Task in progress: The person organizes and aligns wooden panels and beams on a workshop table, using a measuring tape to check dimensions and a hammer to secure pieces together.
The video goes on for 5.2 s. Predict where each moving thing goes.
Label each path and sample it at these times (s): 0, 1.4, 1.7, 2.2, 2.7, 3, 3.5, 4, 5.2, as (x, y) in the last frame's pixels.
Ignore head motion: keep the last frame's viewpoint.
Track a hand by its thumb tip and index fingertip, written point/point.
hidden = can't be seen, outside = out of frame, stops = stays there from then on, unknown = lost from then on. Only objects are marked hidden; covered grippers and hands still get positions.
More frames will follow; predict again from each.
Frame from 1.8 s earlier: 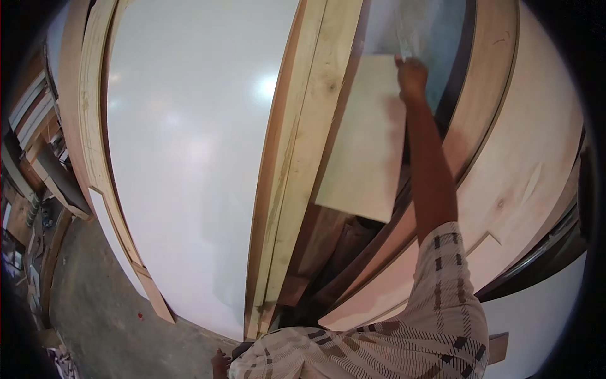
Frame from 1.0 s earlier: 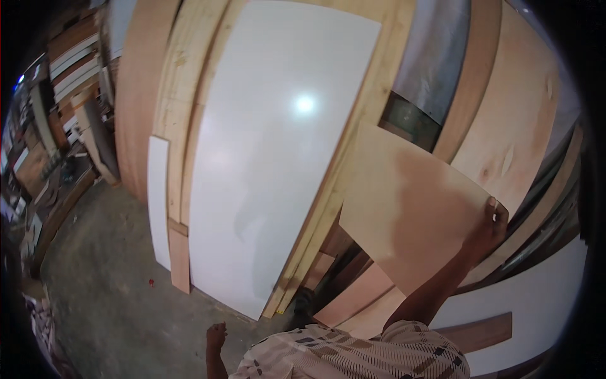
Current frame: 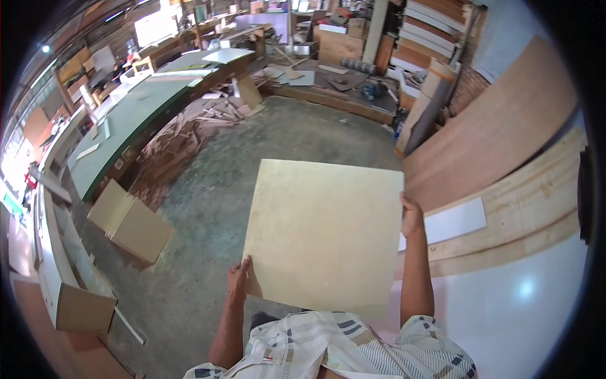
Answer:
square plywood panel with one white face: (324, 235) (181, 100) (180, 99) (172, 97) (172, 95) (172, 96) (171, 92) (168, 91) (163, 61)
left hand: (246, 256)/(251, 263) (164, 145)/(171, 153) (163, 133)/(169, 138) (160, 118)/(164, 123) (163, 110)/(164, 116) (162, 112)/(162, 118) (161, 111)/(160, 117) (160, 108)/(161, 114) (148, 84)/(153, 88)
right hand: (402, 190)/(392, 187) (210, 83)/(207, 90) (209, 90)/(209, 92) (197, 87)/(198, 91) (195, 87)/(196, 90) (192, 93)/(192, 94) (176, 95)/(176, 95) (171, 98)/(169, 96) (172, 59)/(174, 61)

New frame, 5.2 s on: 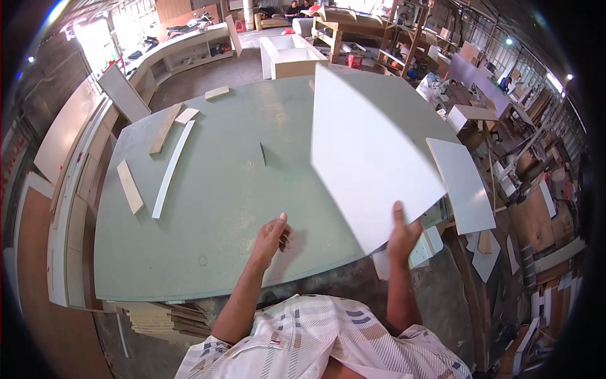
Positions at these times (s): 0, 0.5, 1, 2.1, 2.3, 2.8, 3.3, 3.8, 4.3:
square plywood panel with one white face: (371, 161) (339, 177) (326, 227) (323, 211) (326, 212) (327, 211) (327, 210) (318, 209) (316, 209)
left hand: (282, 213)/(290, 232) (272, 230)/(274, 236) (265, 257)/(269, 270) (283, 245)/(277, 257) (284, 245)/(277, 256) (284, 244)/(276, 253) (287, 244)/(281, 253) (219, 286)/(227, 298) (172, 295)/(177, 290)
right hand: (398, 202)/(398, 198) (405, 190)/(401, 186) (368, 184)/(373, 184) (348, 249)/(352, 235) (350, 251)/(353, 238) (330, 261)/(333, 242) (314, 273)/(311, 242) (321, 269)/(318, 239) (329, 268)/(326, 237)

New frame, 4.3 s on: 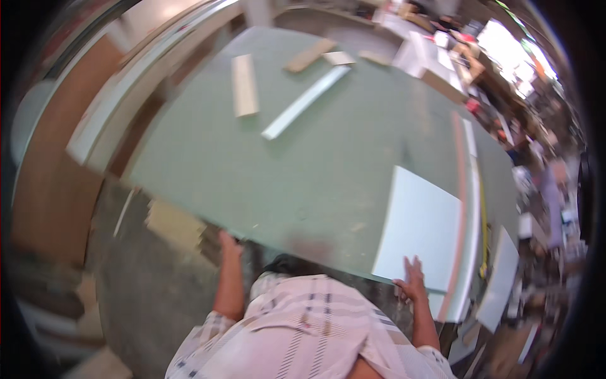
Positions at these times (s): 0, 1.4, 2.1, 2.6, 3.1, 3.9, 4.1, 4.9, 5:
square plywood panel with one white face: (419, 230) (426, 229) (428, 215) (435, 201) (441, 185) (436, 158) (434, 154) (434, 145) (436, 147)
left hand: (229, 219)/(237, 216) (221, 220)/(227, 220) (220, 228)/(225, 227) (222, 231)/(228, 231) (223, 234)/(228, 238) (215, 236)/(221, 241) stops
right hand: (396, 284)/(411, 258) (393, 277)/(409, 252) (397, 263)/(411, 237) (407, 246)/(421, 222) (414, 227)/(426, 204) (413, 197)/(423, 176) (412, 192)/(421, 172) (415, 182)/(423, 162) (416, 184)/(425, 164)

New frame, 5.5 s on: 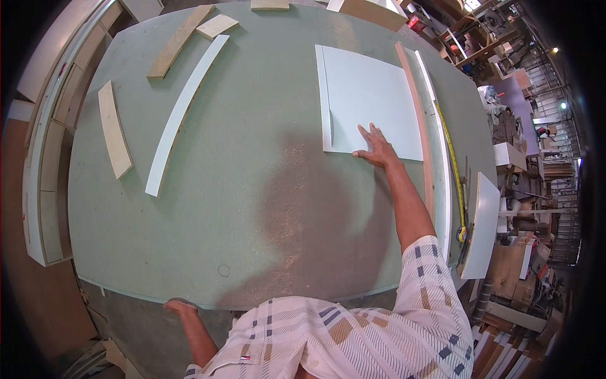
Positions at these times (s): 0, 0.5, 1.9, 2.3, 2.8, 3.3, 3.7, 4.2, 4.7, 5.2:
square plywood panel with one white face: (373, 103) (373, 102) (374, 59) (362, 59) (366, 28) outside (112, 126) (112, 196) (123, 184) (123, 184)
narrow white offcut strip: (323, 98) (323, 98) (324, 90) (282, 94) stops
right hand: (354, 156)/(361, 124) (353, 154)/(360, 122) (314, 59)/(306, 53) (308, 60)/(319, 52) (363, 37)/(364, 32) outside (104, 158)/(105, 157) (134, 282)/(142, 277) (359, 341)/(361, 340) (311, 344)/(315, 342)

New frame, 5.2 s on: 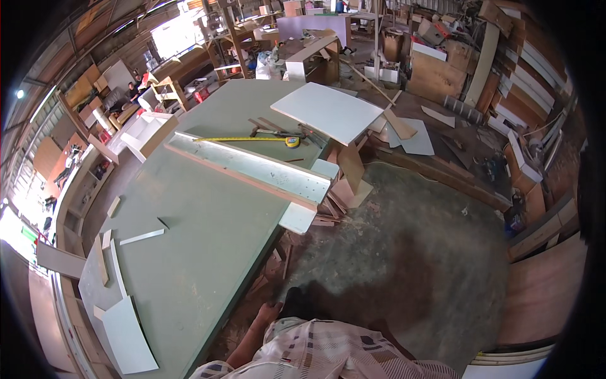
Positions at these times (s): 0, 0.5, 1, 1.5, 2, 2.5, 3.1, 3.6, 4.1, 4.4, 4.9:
T-shaped wooden saw fence: (246, 171) (246, 171) (246, 171) (242, 171) (227, 178) (208, 186) (194, 191) (184, 195) (182, 206) stops
hammer: (273, 133) (273, 133) (273, 133) (273, 133) (273, 133) (273, 133) (263, 134) (260, 130) (217, 168) (199, 183) (206, 203)
left hand: (280, 299)/(278, 306) (282, 248)/(287, 254) (269, 243)/(279, 242) (269, 233)/(279, 243) (248, 262)/(258, 268) (290, 272)/(261, 267) (280, 262)/(268, 276) (255, 283)/(255, 294) (218, 288)/(225, 293) (221, 286)/(227, 290) (229, 285)/(234, 288)
right hand: (366, 329)/(368, 324) (354, 260)/(354, 261) (363, 213)/(364, 221) (318, 183)/(318, 188) (308, 190)/(306, 198) (267, 234)/(275, 233) (278, 141)/(276, 138) (269, 134)/(271, 133) (230, 170)/(226, 174) (220, 183)/(205, 182) (225, 198)/(212, 199)

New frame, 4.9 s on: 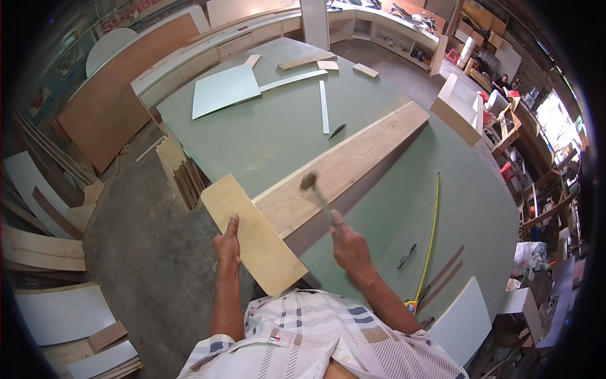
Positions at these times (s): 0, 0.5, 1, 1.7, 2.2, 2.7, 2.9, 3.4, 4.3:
T-shaped wooden saw fence: (333, 172) (327, 182) (318, 195) (320, 192) (326, 177) (327, 128) (318, 138) (315, 181) (332, 195)
hammer: (323, 205) (387, 180) (381, 164) (394, 143) (408, 224) (405, 233) (406, 239) stops
left hand: (235, 214)/(238, 218) (192, 242)/(199, 244) (169, 264)/(172, 262) (173, 263)/(180, 262) (173, 242)/(177, 238) (229, 158)/(220, 151) (252, 182)/(243, 162) (238, 239)/(250, 219) (245, 243)/(235, 245)
right hand: (333, 229)/(336, 210) (386, 191)/(390, 182) (384, 169)/(388, 163) (393, 158)/(397, 151) (409, 219)/(406, 223) (390, 234)/(398, 229) (272, 222)/(305, 197) (267, 280)/(282, 278) (301, 298)/(298, 292)

